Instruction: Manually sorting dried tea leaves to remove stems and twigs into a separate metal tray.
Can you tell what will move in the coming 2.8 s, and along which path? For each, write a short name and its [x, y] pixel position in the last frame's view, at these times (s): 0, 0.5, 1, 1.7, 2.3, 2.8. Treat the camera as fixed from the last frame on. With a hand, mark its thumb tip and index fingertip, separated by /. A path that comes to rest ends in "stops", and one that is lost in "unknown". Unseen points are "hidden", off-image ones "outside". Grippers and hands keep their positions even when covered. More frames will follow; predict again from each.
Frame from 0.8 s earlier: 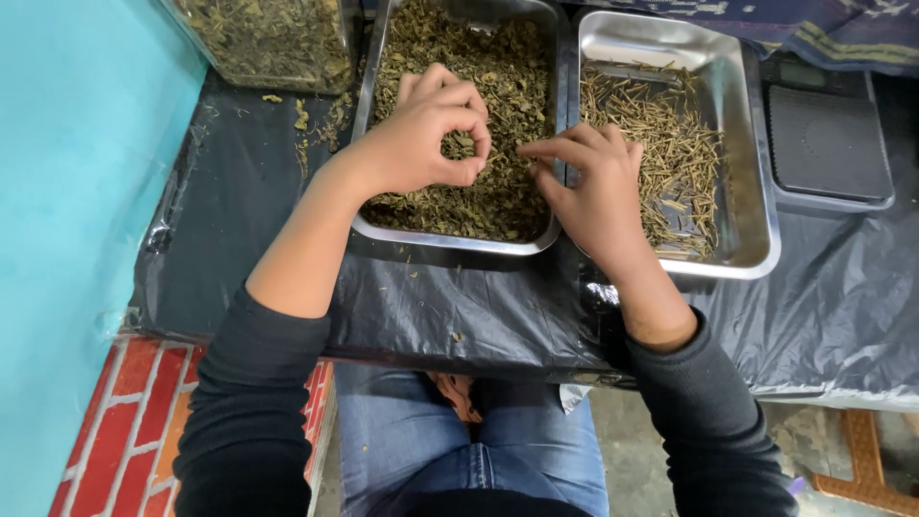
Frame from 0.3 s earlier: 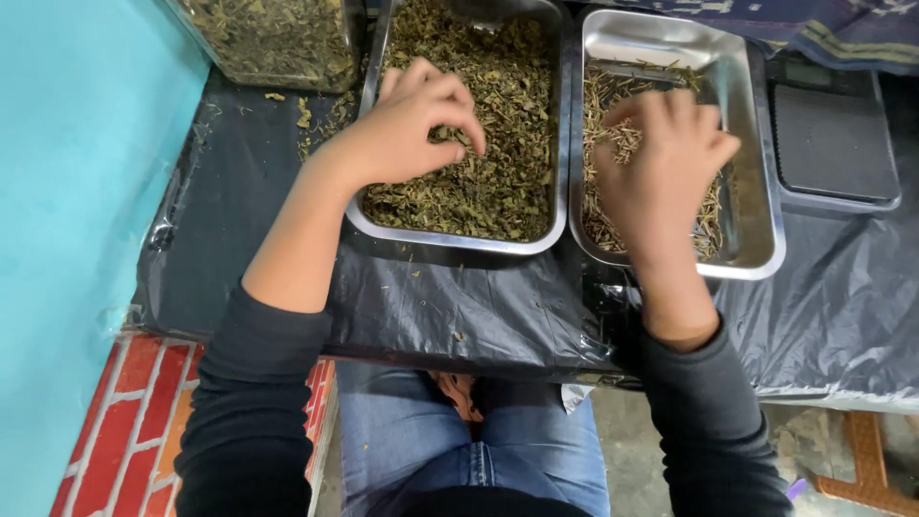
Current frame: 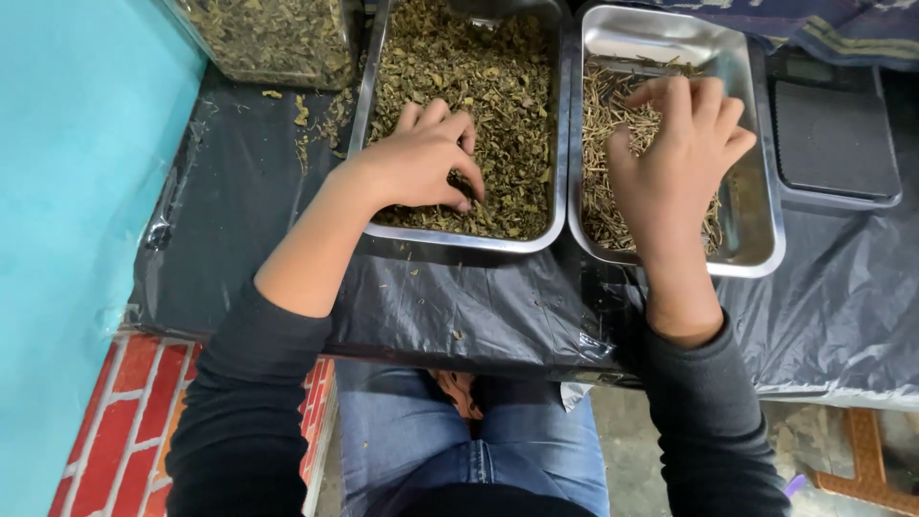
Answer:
left hand: [469, 206]/[475, 198] [466, 170]/[487, 170] [455, 147]/[479, 135] [489, 164]/[482, 160] [413, 55]/[431, 41] [442, 85]/[434, 41]
right hand: [633, 134]/[643, 107] [620, 132]/[628, 107] [618, 131]/[620, 105] [585, 136]/[588, 116] [640, 114]/[628, 104] [655, 124]/[630, 91]

